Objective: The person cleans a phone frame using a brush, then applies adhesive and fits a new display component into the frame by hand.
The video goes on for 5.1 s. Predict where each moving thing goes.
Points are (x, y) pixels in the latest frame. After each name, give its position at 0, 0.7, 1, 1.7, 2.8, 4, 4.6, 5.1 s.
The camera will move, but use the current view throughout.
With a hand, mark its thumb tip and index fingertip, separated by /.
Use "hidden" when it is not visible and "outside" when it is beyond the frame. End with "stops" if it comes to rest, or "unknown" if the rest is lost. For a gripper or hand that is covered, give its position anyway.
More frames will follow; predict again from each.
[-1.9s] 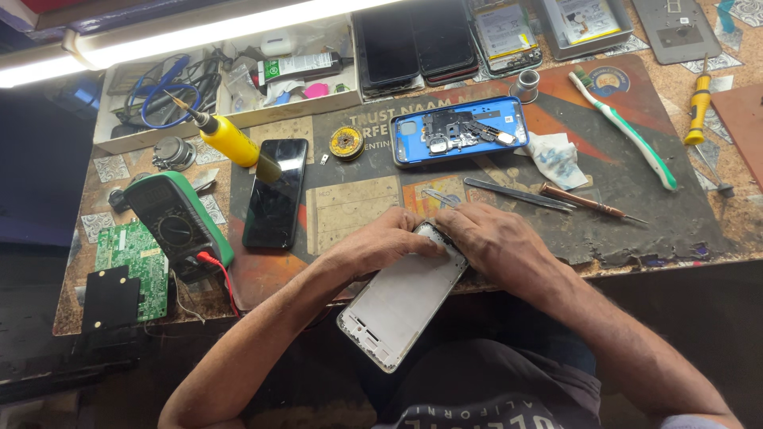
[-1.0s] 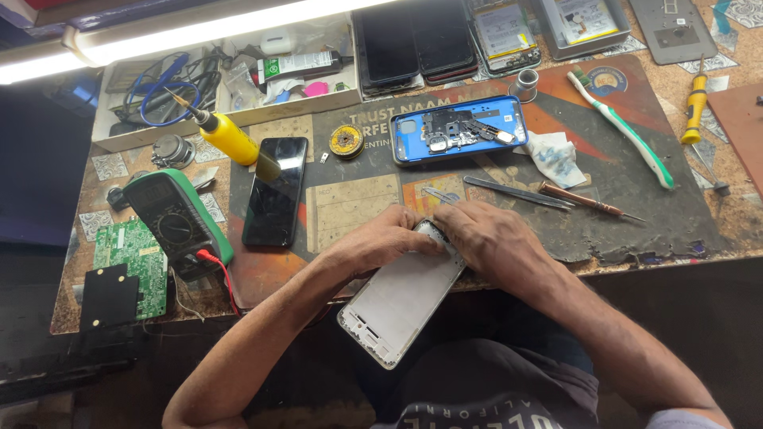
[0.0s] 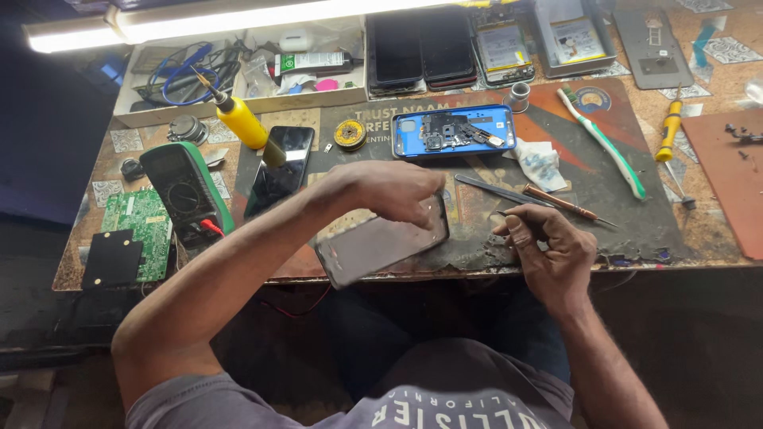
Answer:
small thin scraping tool: (501, 214) (489, 213) (463, 216) (446, 218) (435, 214) stops
left hand: (429, 228)/(427, 196) (427, 258)/(411, 206) (430, 272)/(415, 223) (427, 279)/(411, 230) (427, 277)/(412, 229) (427, 277)/(413, 230) (427, 275)/(412, 227) (425, 277)/(405, 231)
right hand: (510, 218)/(509, 212) (500, 220)/(499, 206) (477, 225)/(473, 208) (451, 216)/(451, 217) (436, 211)/(443, 209) (444, 215)/(442, 210) (438, 215)/(439, 206) (446, 212)/(450, 207)

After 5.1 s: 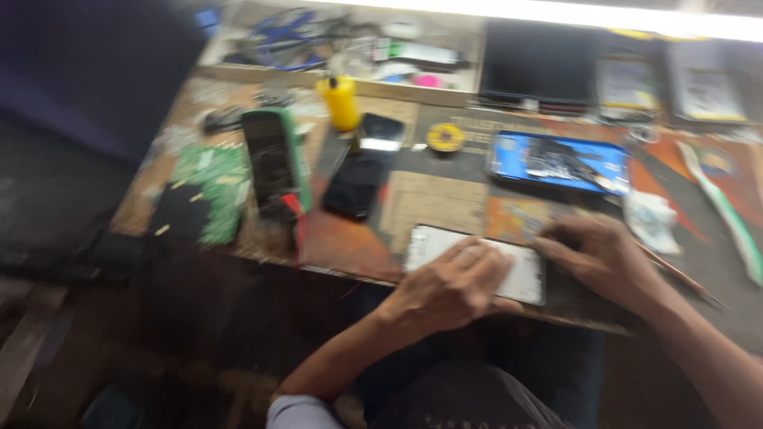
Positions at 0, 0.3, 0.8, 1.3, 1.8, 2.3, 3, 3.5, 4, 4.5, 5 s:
black smartphone: (364, 167) (364, 167) (364, 167) (364, 167) (364, 167) (357, 154) (362, 177) (367, 175) (372, 165) (376, 166) (379, 164)
small thin scraping tool: (525, 239) (524, 237) (531, 236) (529, 240) (529, 240) (526, 242) (528, 238) (535, 246) (529, 255) stops
left hand: (513, 310)/(500, 256) (504, 306)/(491, 253) (502, 305)/(487, 256) (502, 308)/(487, 257) (442, 249)/(438, 236) (384, 155)/(337, 127) (392, 185)/(326, 130) (380, 213)/(331, 169) (377, 215)/(340, 165) (376, 216)/(342, 161) (375, 215)/(341, 158)
right hand: (538, 244)/(539, 239) (543, 245)/(537, 228) (554, 235)/(550, 213) (542, 244)/(540, 229) (537, 246)/(537, 231) (537, 250)/(537, 233) (542, 243)/(543, 226) (546, 249)/(547, 240) (541, 263)/(544, 256) (536, 270)/(537, 258) (536, 263)/(537, 251)

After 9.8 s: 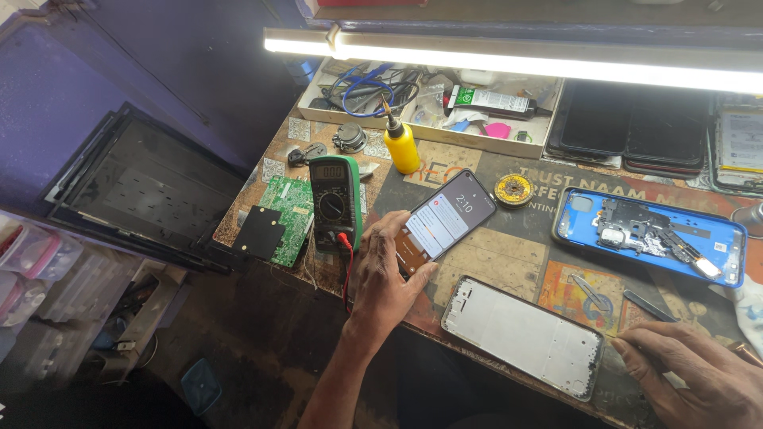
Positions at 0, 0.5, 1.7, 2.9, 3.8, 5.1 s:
white phone frame: (522, 337) (522, 337) (522, 337) (522, 337) (533, 322) (536, 322)
small thin scraping tool: (609, 337) (609, 336) (610, 335) hidden (605, 324) (596, 315)
left hand: (434, 270)/(402, 214) (435, 270)/(402, 214) (435, 268)/(403, 213) (441, 268)/(411, 218) (570, 391)/(557, 317) (577, 381)/(553, 313)
right hand: (622, 349)/(626, 338) (623, 349)/(627, 339) (624, 348)/(627, 337) (643, 357)/(646, 340) (619, 339)/(621, 318) (605, 325)/(607, 309)

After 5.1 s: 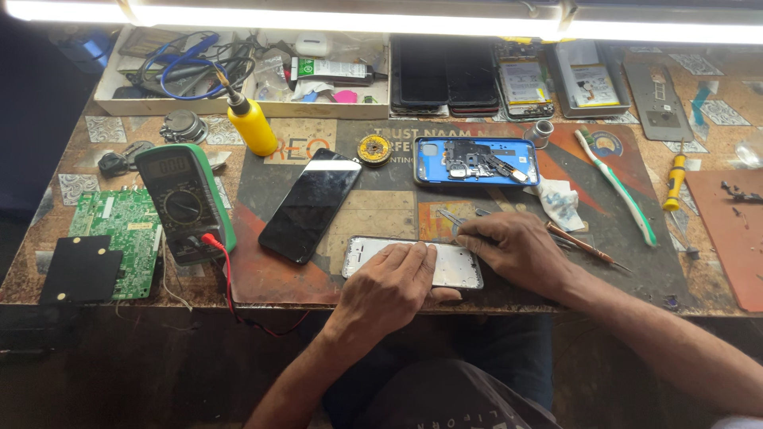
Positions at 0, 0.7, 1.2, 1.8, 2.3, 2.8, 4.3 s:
small thin scraping tool: (454, 240) (462, 241) (458, 240) (451, 240) (450, 241) (438, 240) (415, 232)
right hand: (462, 245)/(460, 232) (470, 245)/(467, 234) (464, 244)/(460, 233) (462, 243)/(458, 232) (459, 242)/(455, 233) (449, 240)/(448, 231) (425, 235)/(425, 226)

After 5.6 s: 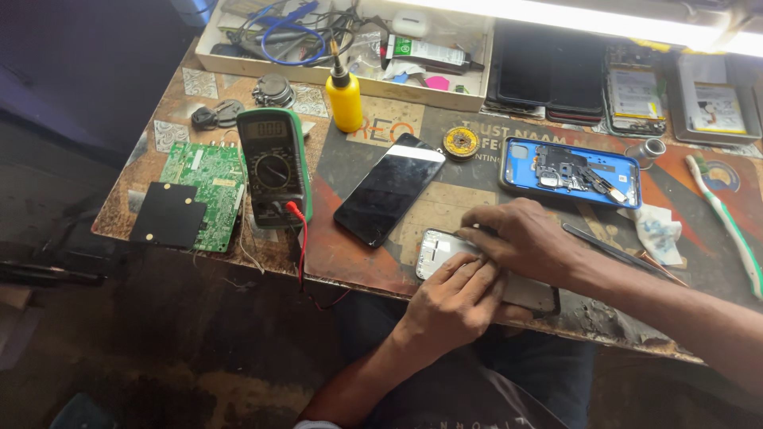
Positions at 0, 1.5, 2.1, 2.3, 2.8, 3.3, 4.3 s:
small thin scraping tool: (457, 234) (436, 231) (484, 237) (501, 239) (545, 244) (492, 246) (469, 238)
left hand: (501, 296)/(499, 269) (497, 294)/(499, 269) (511, 309)/(496, 272) (511, 309)/(498, 271) (519, 310)/(499, 270) (505, 300)/(500, 272) (501, 294)/(496, 270)
right hand: (463, 236)/(462, 224) (447, 234)/(447, 223) (468, 234)/(468, 232) (491, 238)/(493, 238) (543, 251)/(556, 247) (497, 246)/(498, 237) (475, 238)/(477, 232)

